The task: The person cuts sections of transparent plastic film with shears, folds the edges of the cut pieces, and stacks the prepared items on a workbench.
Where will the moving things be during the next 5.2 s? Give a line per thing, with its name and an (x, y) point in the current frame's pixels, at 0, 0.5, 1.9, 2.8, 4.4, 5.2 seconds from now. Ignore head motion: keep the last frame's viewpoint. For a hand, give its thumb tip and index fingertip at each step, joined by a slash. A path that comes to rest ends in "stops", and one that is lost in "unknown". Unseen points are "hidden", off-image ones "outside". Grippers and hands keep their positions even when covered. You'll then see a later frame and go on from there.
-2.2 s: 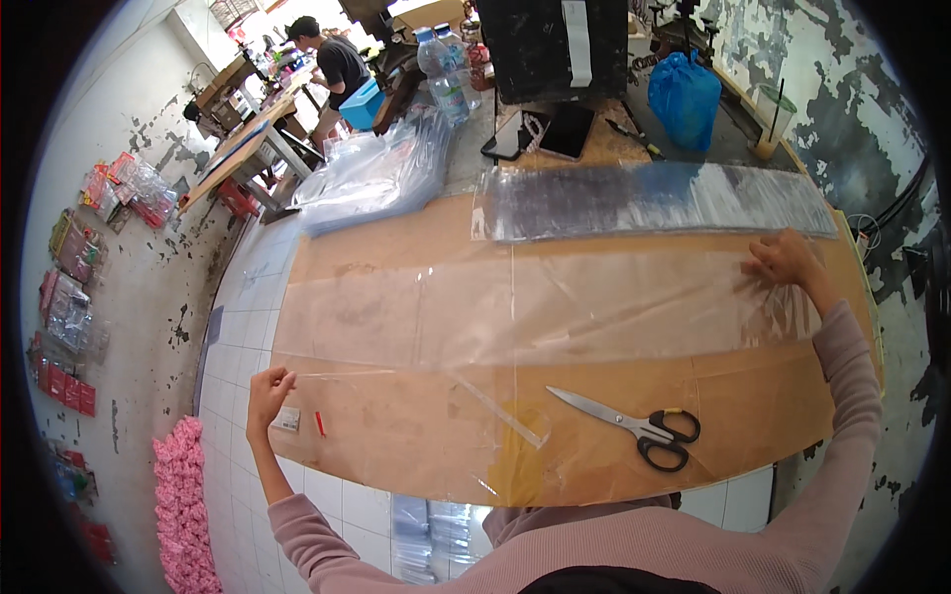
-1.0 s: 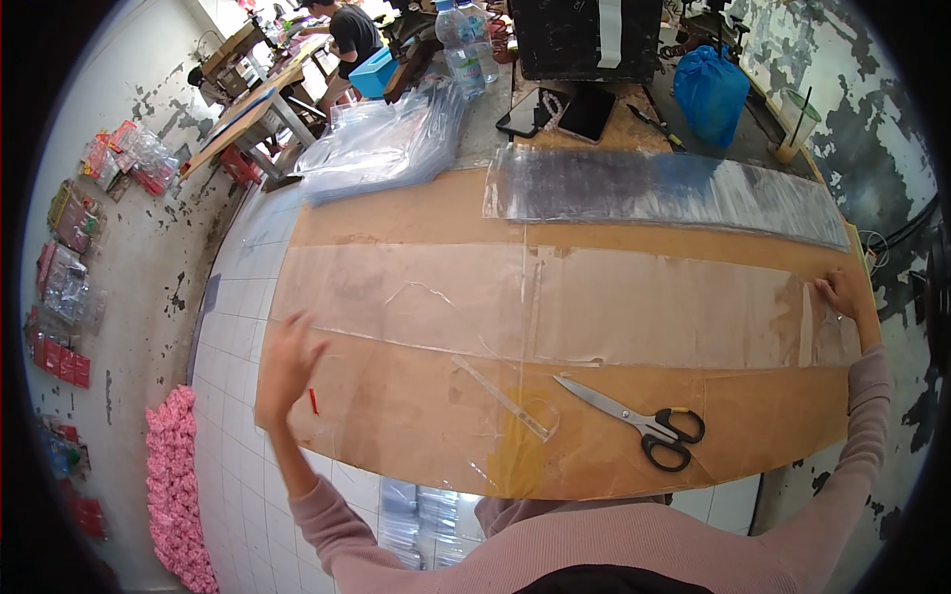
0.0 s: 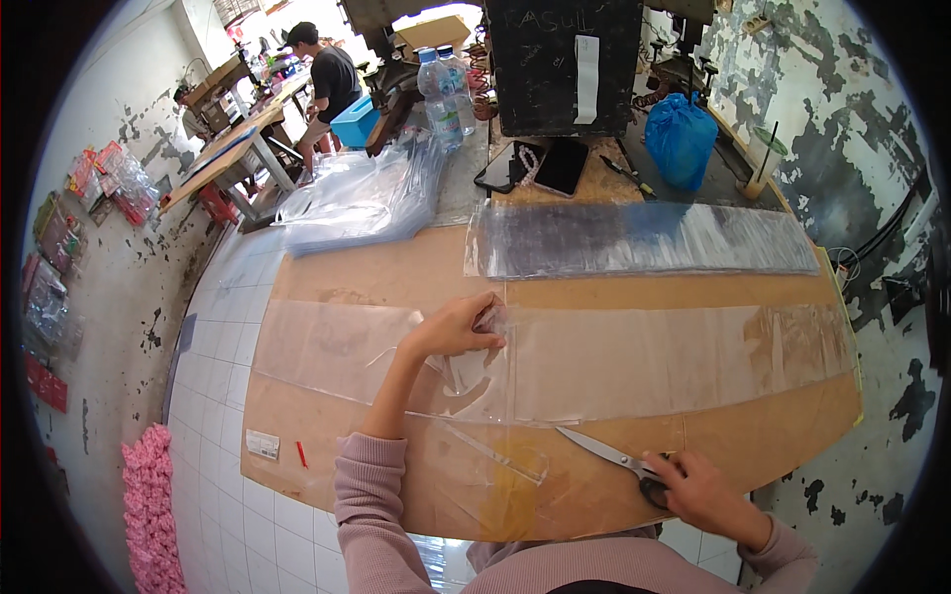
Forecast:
black-handled shears: (636, 466) (621, 388) (611, 384) (606, 389) (615, 455) (620, 450)
clear plastic film section: (684, 358) (693, 330) (669, 321) (669, 319) (686, 327) (719, 333)
clear plastic film section: (369, 355) (378, 340) (380, 342) (376, 341) (378, 340) (391, 363)
left hand: (507, 337)/(495, 306) (514, 307)/(512, 314) (520, 321)/(522, 323) (525, 318)/(521, 329) (517, 296)/(517, 289) (484, 351)/(479, 356)
right hand: (664, 492)/(651, 459) (619, 419)/(612, 405) (600, 398)/(606, 393) (593, 407)/(602, 404) (638, 472)/(632, 441) (649, 197)/(643, 214)

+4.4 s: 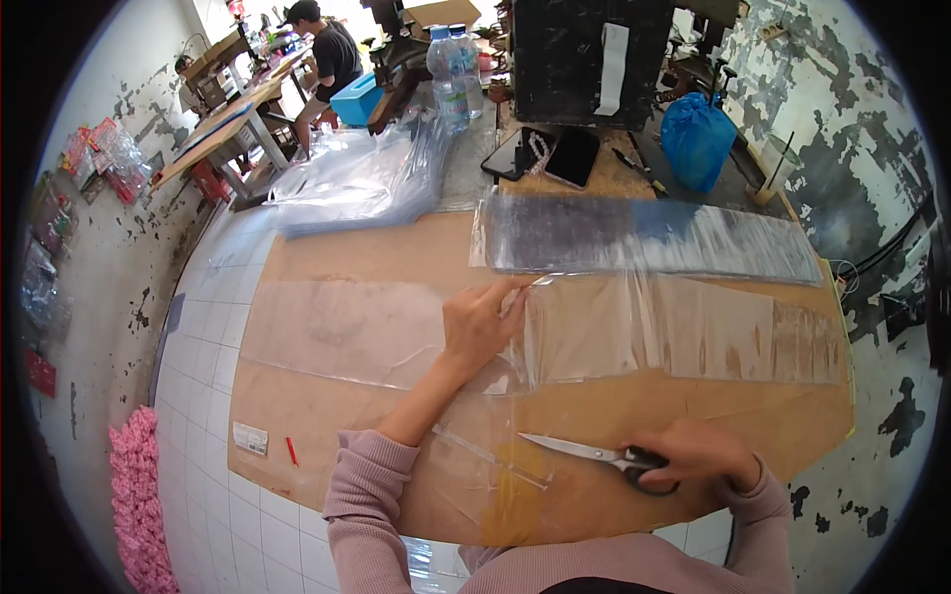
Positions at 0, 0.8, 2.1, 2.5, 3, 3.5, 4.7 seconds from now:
clear plastic film section: (691, 330) (722, 337) (684, 356) (692, 226) (669, 236) stops
clear plastic film section: (369, 333) (384, 358) (360, 328) (360, 328) (360, 328) (435, 337) (465, 341)
left hand: (518, 289)/(519, 282) (485, 348)/(480, 354) (465, 288)/(458, 296) (457, 212)/(453, 224) (474, 218)/(466, 234) (573, 246)/(557, 269) (627, 384)/(640, 355)
right hand: (639, 475)/(633, 443) (658, 194)/(651, 210) (819, 372)/(834, 357) (829, 232)/(835, 226) (748, 268)/(756, 242) (674, 264)/(668, 258) (620, 316)/(611, 347)

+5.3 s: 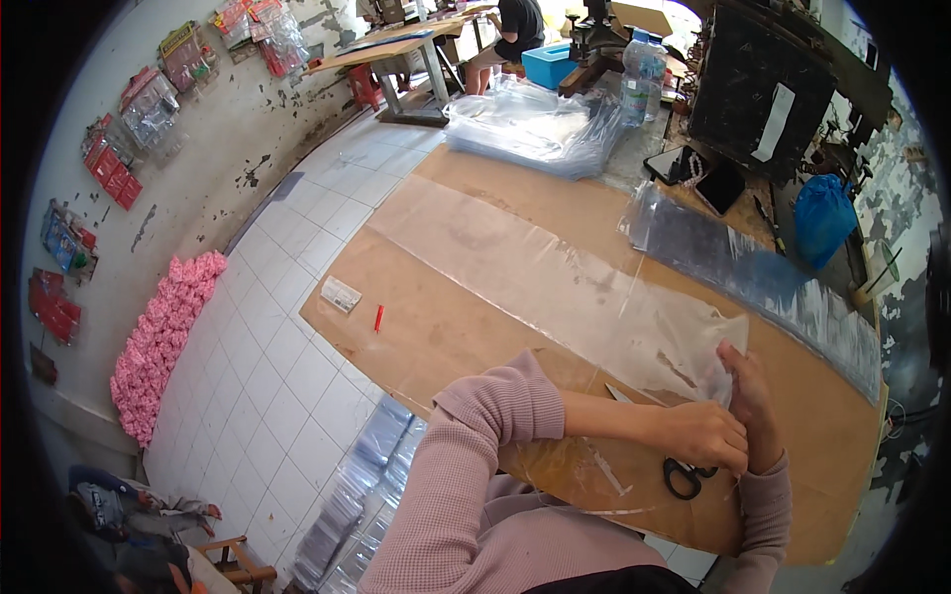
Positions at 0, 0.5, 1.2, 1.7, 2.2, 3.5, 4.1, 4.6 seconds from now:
black-handled shears: (676, 468) (676, 468) (676, 468) (676, 468) (676, 468) (676, 468) (676, 468) (677, 448)
clear plastic film section: (594, 304) (716, 376) (789, 273) (772, 302) (776, 309) (729, 386) (734, 398) (749, 403)
clear plastic film section: hidden (505, 224) (553, 224) (553, 224) (553, 224) (514, 243) (499, 233) (517, 244)
left hand: (727, 465)/(732, 463) (363, 231)/(368, 221) (729, 278)/(733, 277) (729, 320)/(736, 307) (734, 356)/(742, 342) (256, 294)/(255, 298) (585, 284)/(604, 246) (633, 316)/(639, 269)
right hand: (731, 330)/(720, 353) (833, 399)/(823, 408) (856, 278)/(842, 268) (827, 269)/(810, 283) (823, 265)/(806, 285) (865, 395)/(865, 416) (886, 414)/(889, 421) (679, 495)/(685, 467)

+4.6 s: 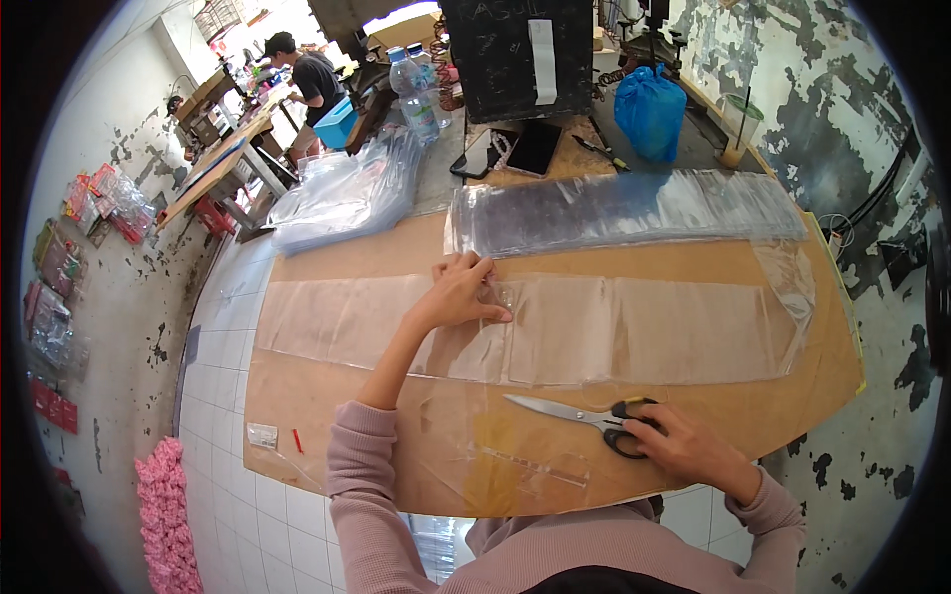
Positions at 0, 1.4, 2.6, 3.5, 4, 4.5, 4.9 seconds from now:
black-handled shears: (600, 420) (541, 407) (607, 407) (550, 407) stops
clear plastic film section: (661, 330) (641, 359) (644, 341) (631, 339) stops
clear plastic film section: (364, 322) (354, 351) (336, 345) (355, 347) stops
left hand: (504, 320)/(487, 275) (499, 338)/(491, 319) (501, 323)/(508, 312) (489, 321)/(492, 326) stops
right hand: (642, 449)/(629, 426) (559, 415)/(543, 431) (642, 401)/(615, 410) (553, 430)/(560, 427) stops

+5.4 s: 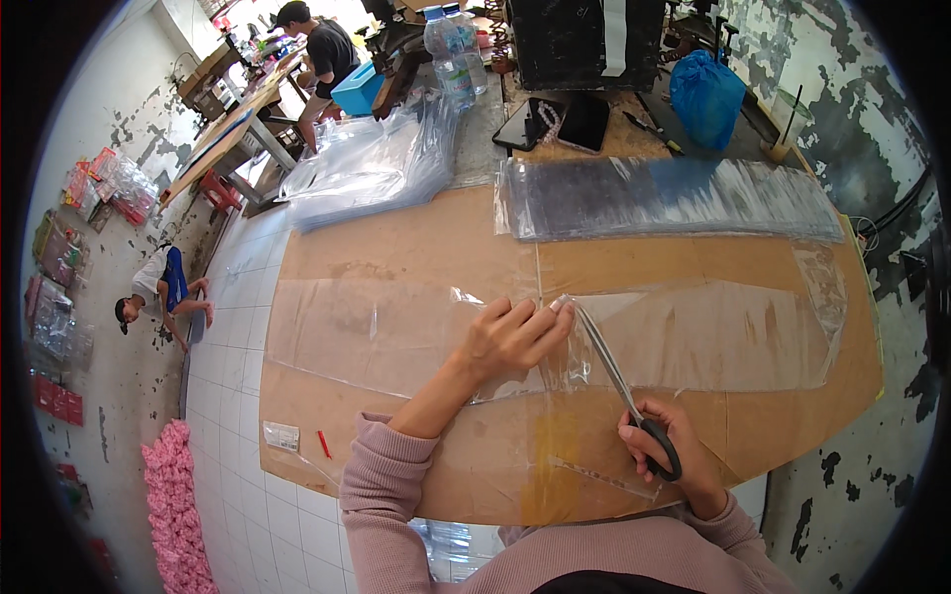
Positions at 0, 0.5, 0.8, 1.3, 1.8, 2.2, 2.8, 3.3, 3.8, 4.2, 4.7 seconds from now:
left hand: (554, 309)/(560, 306) (554, 309)/(557, 308) (553, 311)/(556, 311) (548, 310)/(553, 311) (546, 311)/(549, 314) (544, 309)/(554, 316) (548, 327)/(556, 317) (554, 331)/(564, 321) stops
right hand: (620, 425)/(623, 427) (615, 426)/(619, 429) (613, 426)/(618, 431) (619, 429)/(623, 432) (613, 437)/(618, 437) (607, 432)/(613, 433) (616, 435)/(618, 439) (604, 438)/(611, 436) stops

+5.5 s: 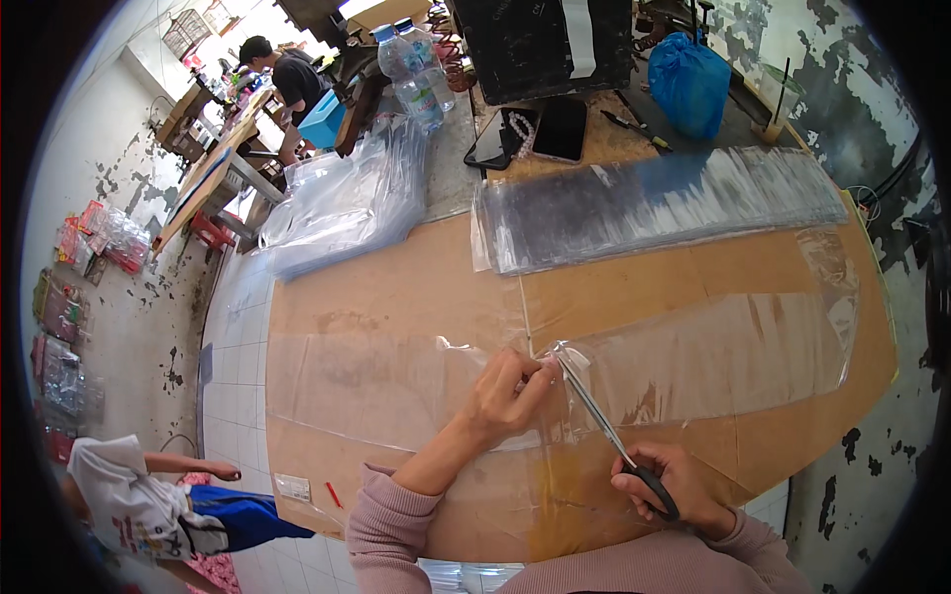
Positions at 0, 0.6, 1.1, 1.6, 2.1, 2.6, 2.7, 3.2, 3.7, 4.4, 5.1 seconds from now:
black-handled shears: (624, 453) (620, 453) (623, 491) stops
clear plastic film section: (706, 355) (705, 355) (718, 353) (735, 355) (752, 311) (764, 260) (743, 267) (737, 348) (712, 356) (661, 346) (695, 139)
clear plastic film section: (394, 389) (392, 389) (396, 378) (390, 379) (424, 404) (382, 470) (376, 449) (420, 413) (336, 452) (367, 434) (367, 434)
left hand: (547, 371)/(552, 356) (543, 370)/(556, 357) (539, 323)/(533, 316) (557, 340)/(551, 333) (523, 413)/(513, 426) (416, 501)/(406, 520) (442, 454)/(432, 445) (601, 363)/(590, 387) (280, 394)/(268, 357) (479, 361)/(479, 363) (415, 210)/(419, 226)
right hand: (613, 478)/(617, 474) (607, 476)/(612, 472) (648, 505)/(648, 484) (586, 325)/(587, 288) (676, 157)/(673, 170) (735, 80)/(732, 91) (717, 86)/(714, 103) (591, 157)/(598, 184) (532, 226)/(550, 240) (790, 305)/(804, 278) (863, 175)/(873, 169)

